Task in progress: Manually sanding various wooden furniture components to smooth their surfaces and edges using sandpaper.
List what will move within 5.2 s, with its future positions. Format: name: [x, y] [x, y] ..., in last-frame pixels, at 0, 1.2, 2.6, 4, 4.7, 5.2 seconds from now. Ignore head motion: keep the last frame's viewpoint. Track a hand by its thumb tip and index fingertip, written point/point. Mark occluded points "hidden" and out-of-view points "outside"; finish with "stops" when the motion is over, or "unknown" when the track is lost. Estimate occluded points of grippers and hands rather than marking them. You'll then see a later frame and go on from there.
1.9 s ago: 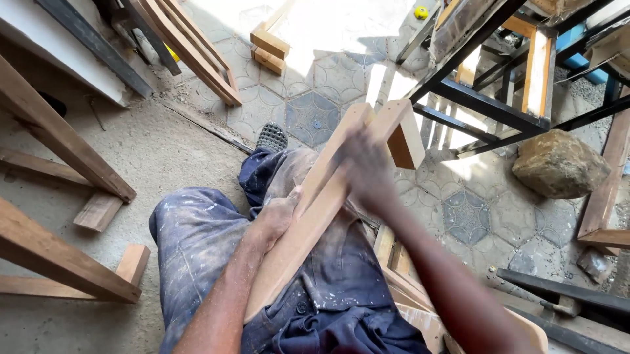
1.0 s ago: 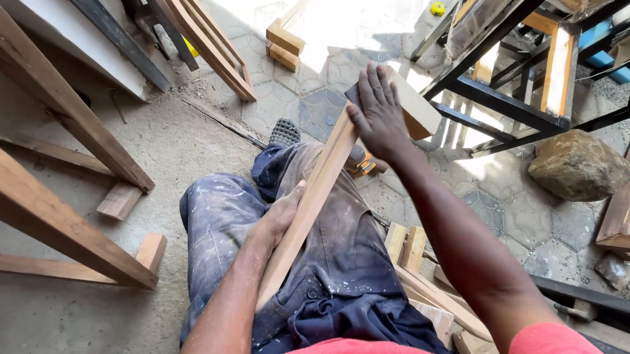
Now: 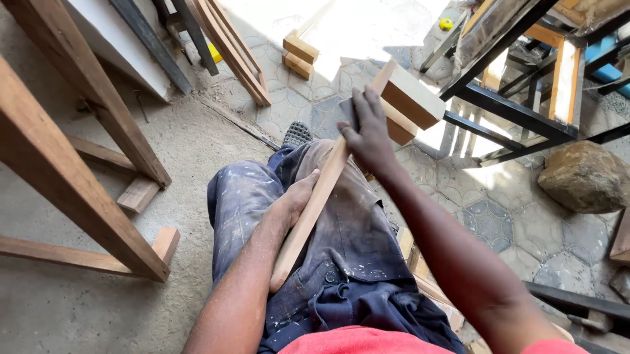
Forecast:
forked wooden piece with two end blocks: [333, 169] [335, 168] [338, 162] [342, 155] [340, 157] [339, 159]
dark folded sandpaper: [349, 111] [364, 153] [355, 141] [333, 175] [356, 151] [347, 151]
left hand: [315, 165]/[322, 188] [272, 234]/[282, 231] [278, 218]/[260, 224] [284, 214]/[267, 224] stops
right hand: [335, 125]/[351, 87] [358, 146]/[363, 119] [339, 136]/[359, 138] [324, 179]/[316, 159] [350, 157]/[352, 142] [355, 152]/[333, 149]

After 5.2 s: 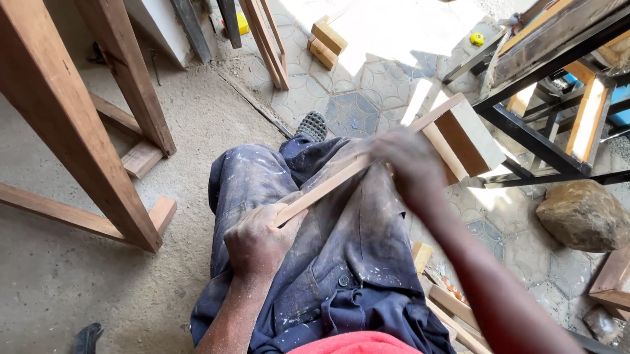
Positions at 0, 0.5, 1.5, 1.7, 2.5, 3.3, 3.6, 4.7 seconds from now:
forked wooden piece with two end blocks: [366, 158] [377, 162] [372, 157] [367, 155] [376, 158] [362, 177] [367, 174] [374, 180]
dark folded sandpaper: [379, 150] [322, 204] [331, 179] [304, 199] [313, 221] [389, 171] [390, 181] [356, 177]
left hand: [302, 210]/[281, 212] [293, 215]/[286, 219] [296, 218]/[283, 217] [291, 214]/[280, 215] [293, 216]/[291, 219] [309, 225]/[299, 225] [310, 226]/[301, 222] [308, 240]/[300, 228]
right hand: [387, 153]/[366, 146] [325, 202]/[304, 187] [342, 186]/[337, 158] [310, 215]/[306, 182] [339, 216]/[293, 199] [389, 177]/[377, 163] [396, 183]/[382, 163] [351, 159]/[351, 166]

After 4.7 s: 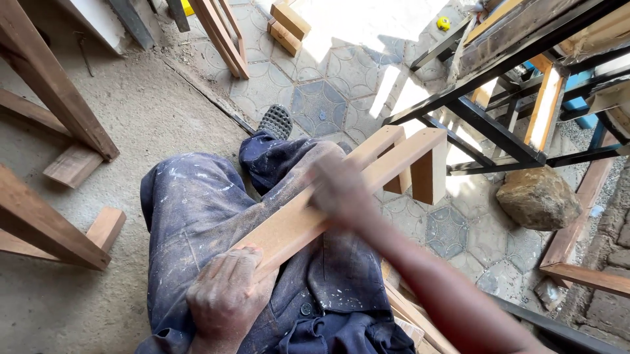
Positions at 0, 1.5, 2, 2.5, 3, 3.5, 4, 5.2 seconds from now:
forked wooden piece with two end blocks: [337, 195] [333, 187] [337, 189] [335, 190] [338, 182] [334, 182] [337, 190] [307, 178]
dark folded sandpaper: [317, 192] [298, 190] [318, 180] hidden hidden hidden hidden [350, 180]
left hand: [265, 263]/[254, 253] [260, 248]/[251, 249] [262, 247]/[247, 249] [261, 249]/[250, 258] [262, 244]/[249, 264] [267, 245]/[252, 242] [305, 241]/[287, 257] [307, 183]/[297, 205]
right hand: [311, 173]/[312, 179] [293, 171]/[294, 167] [318, 159]/[320, 151] [247, 208]/[248, 191] [247, 226]/[250, 216] [262, 206]/[263, 201] [314, 206]/[310, 197] [355, 135]/[341, 144]

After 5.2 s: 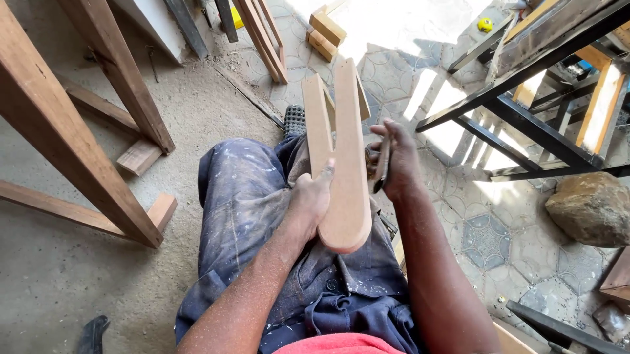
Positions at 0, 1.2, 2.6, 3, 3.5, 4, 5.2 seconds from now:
forked wooden piece with two end blocks: [340, 157] [309, 155] [305, 156] [305, 158] [304, 160] [305, 163] [311, 164]
dark folded sandpaper: [382, 162] [318, 131] [340, 137] [307, 129] [297, 162] [309, 147] hidden
left hand: [339, 161]/[329, 185] [315, 187]/[314, 193] [294, 179]/[298, 193] [301, 180]/[303, 194] [303, 193]/[307, 202] [303, 187]/[305, 197] [290, 190]/[302, 201]
right hand: [388, 116]/[374, 128] [291, 108]/[329, 94] [345, 144]/[336, 120] [308, 104]/[314, 116] [287, 163]/[294, 166] [279, 148]/[303, 144] [281, 236]/[269, 202]

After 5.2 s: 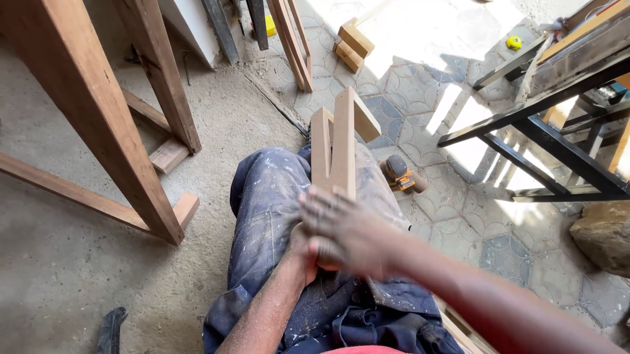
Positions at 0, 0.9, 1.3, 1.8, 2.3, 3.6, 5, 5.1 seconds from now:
forked wooden piece with two end blocks: [333, 177] [331, 178] [323, 172] [310, 177] [325, 179] [322, 175] [362, 170] [363, 177]
dark folded sandpaper: hidden [318, 229] [311, 219] [302, 236] hidden [310, 183] [413, 195] [425, 216]
left hand: [311, 202]/[322, 213] [320, 204]/[330, 222] [316, 197]/[322, 215] [304, 193]/[316, 218] [282, 262]/[273, 233] [318, 193]/[325, 215] [391, 236]/[374, 254] [383, 231]/[370, 231]
right hand: [309, 246]/[296, 213] [305, 225]/[315, 207] [292, 227]/[308, 191] [281, 240]/[294, 222] [278, 257]/[271, 229] [300, 180]/[294, 166] [408, 216]/[396, 170] [421, 226]/[408, 185]

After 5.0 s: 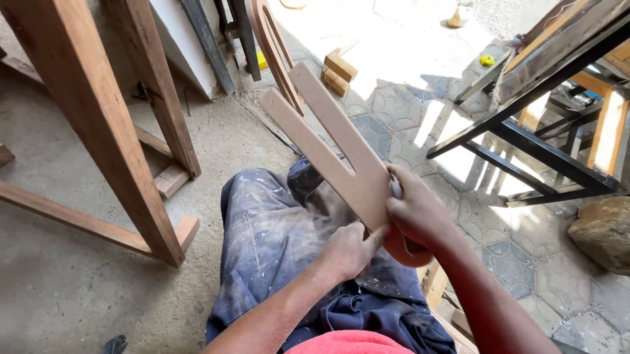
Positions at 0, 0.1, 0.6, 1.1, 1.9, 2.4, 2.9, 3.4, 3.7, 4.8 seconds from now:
forked wooden piece with two end blocks: [349, 169] [351, 175] [354, 169] [284, 223] [286, 245] [287, 251] [288, 249] [287, 249] [287, 247] [283, 239]
dark folded sandpaper: [396, 188] [408, 207] [458, 203] [424, 183] [426, 194] [396, 208] [366, 215] [393, 196] [371, 205] [352, 208]
left hand: [379, 228]/[365, 246] [372, 224]/[361, 226] [391, 186]/[385, 170] [364, 200]/[357, 193] [330, 231]/[324, 232] [329, 231]/[325, 236] [332, 232]/[323, 240] [326, 231]/[317, 217] [326, 227]/[319, 217] [325, 219]/[316, 211]
right hand: [392, 207]/[380, 168] [405, 216]/[391, 180] [456, 204]/[452, 178] [418, 192]/[415, 160] [411, 206]/[419, 185] [385, 222]/[387, 194] [383, 228]/[372, 198] [397, 208]/[380, 193] [357, 215]/[360, 185] [374, 213]/[363, 184]

